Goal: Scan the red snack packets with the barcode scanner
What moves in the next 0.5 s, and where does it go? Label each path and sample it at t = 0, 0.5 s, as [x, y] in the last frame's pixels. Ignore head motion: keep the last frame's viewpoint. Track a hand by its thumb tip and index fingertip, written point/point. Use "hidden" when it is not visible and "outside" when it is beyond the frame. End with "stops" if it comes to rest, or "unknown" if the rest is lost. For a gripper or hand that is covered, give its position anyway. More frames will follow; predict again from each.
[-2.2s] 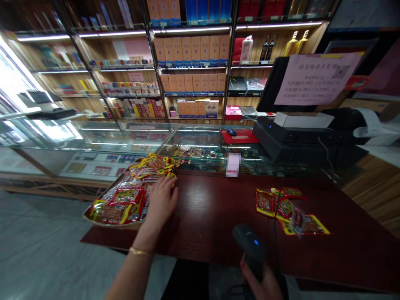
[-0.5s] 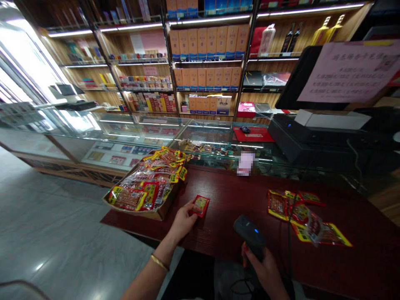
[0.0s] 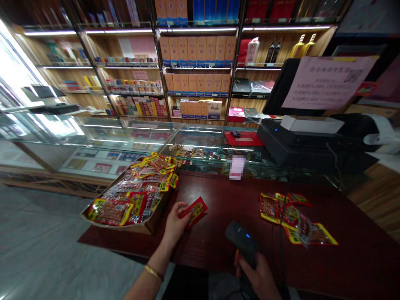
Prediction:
small red snack packet: [194, 211] [213, 188]
left hand: [194, 213]/[188, 205] [209, 182]/[210, 181]

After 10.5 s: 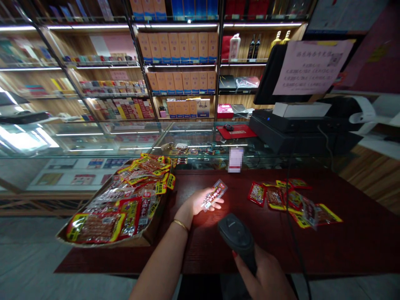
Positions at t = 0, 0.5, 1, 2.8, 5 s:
black handheld barcode scanner: [238, 237] [234, 234] hidden [256, 221] [266, 227]
small clear snack packet with red print: [214, 195] [214, 195] [214, 195] [214, 194] [279, 188]
larger clear snack packet with red print: [146, 209] [146, 209] [146, 209] [146, 209] [165, 201]
left hand: [215, 188]/[221, 195] [217, 191]/[221, 195] [216, 190]/[220, 194] [217, 193]/[219, 194] [158, 183]/[155, 188]

